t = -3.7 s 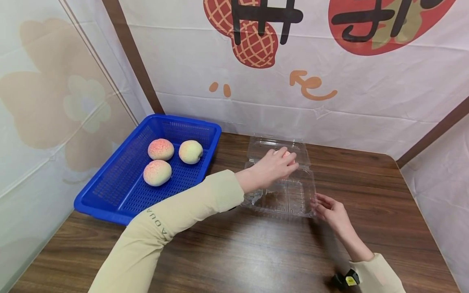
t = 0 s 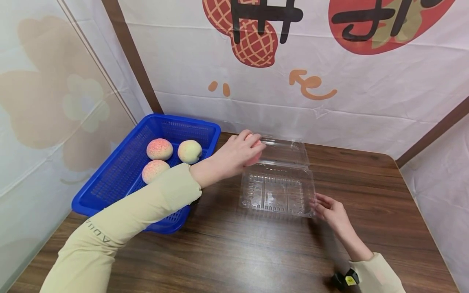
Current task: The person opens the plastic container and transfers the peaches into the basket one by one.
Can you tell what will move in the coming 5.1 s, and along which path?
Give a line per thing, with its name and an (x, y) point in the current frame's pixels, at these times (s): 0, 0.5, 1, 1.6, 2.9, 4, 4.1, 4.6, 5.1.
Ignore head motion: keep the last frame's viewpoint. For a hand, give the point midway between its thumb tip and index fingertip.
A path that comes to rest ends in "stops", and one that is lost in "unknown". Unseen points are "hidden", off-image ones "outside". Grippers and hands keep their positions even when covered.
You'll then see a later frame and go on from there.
pink peach: (250, 151) (245, 151) (237, 150) (226, 149) (207, 148) (193, 151) (192, 152) (189, 156) (187, 160)
left hand: (249, 155) (243, 156) (235, 154) (223, 154) (203, 153) (190, 156) (189, 157) (185, 161) (184, 164)

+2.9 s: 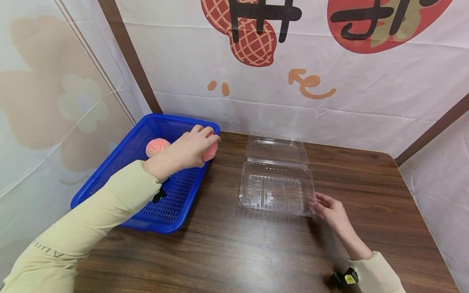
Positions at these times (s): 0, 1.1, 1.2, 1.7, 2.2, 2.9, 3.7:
pink peach: (206, 147) (192, 151) (191, 152) (188, 156) (187, 160) (185, 166) hidden
left hand: (202, 152) (189, 156) (188, 157) (184, 161) (183, 164) (183, 168) unknown

